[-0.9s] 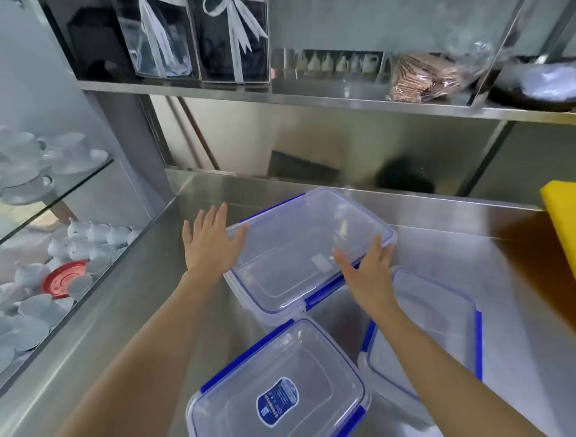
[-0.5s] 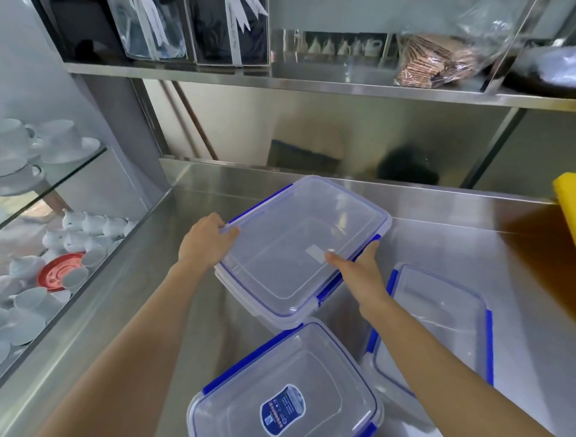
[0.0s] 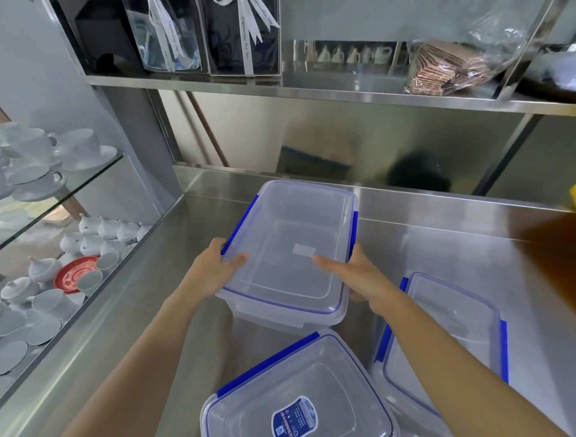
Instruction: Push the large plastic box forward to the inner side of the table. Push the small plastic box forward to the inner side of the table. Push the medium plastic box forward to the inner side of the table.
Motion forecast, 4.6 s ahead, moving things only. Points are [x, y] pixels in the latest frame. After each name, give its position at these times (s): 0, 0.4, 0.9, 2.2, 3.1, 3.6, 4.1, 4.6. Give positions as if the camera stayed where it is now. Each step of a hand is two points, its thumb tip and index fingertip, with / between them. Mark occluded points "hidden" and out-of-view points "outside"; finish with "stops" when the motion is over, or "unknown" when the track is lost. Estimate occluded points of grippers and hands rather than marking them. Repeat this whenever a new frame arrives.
large clear plastic box with blue clips: [290, 250] [285, 241] [281, 238] [274, 238] stops
small clear plastic box with blue clips: [445, 345] [445, 345] [445, 345] [415, 271] [392, 239] stops
medium clear plastic box with blue label: [297, 411] [297, 411] [297, 411] [297, 411] [297, 411] [297, 411] [332, 408] [451, 367]
left hand: [247, 250]/[233, 246] [243, 244]/[224, 231] [234, 240]/[218, 232] [414, 275]/[390, 250] [384, 272]/[371, 250] [306, 352]/[289, 327] [312, 387]/[283, 390] [429, 342]/[405, 353]
right hand: [312, 255]/[333, 241] [302, 261]/[327, 228] [303, 248]/[324, 225] [437, 274]/[438, 254] [391, 268]/[408, 249] [329, 359]/[340, 323] [355, 378]/[370, 371] [487, 332]/[516, 315]

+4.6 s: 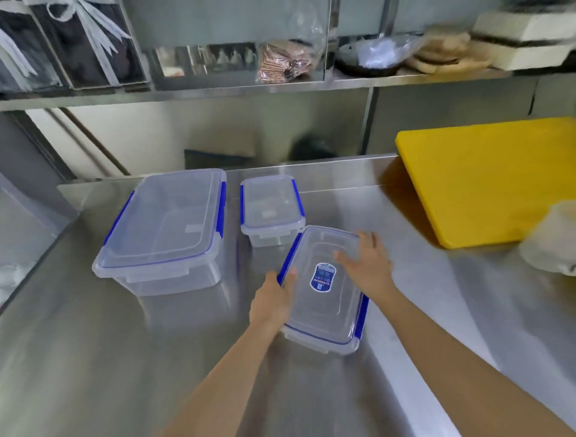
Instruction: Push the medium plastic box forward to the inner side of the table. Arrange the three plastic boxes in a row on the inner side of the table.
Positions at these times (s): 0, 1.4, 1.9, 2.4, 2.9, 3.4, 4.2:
large clear plastic box with blue clips: [167, 228] [167, 228] [167, 228] [167, 228] [167, 228] [167, 228] [140, 231]
medium clear plastic box with blue label: [324, 285] [343, 198] [373, 194] [379, 197] stops
left hand: [291, 267]/[284, 283] [348, 219]/[325, 200] [377, 216]/[354, 199] [279, 195]/[261, 189] [270, 213]/[243, 210] [166, 192]/[152, 191] [89, 234]/[73, 240]
right hand: [333, 249]/[355, 233] [347, 215]/[362, 192] [381, 211]/[390, 193] [325, 209]/[336, 185] [290, 226]/[295, 199] [223, 220]/[234, 203] [140, 246]/[181, 218]

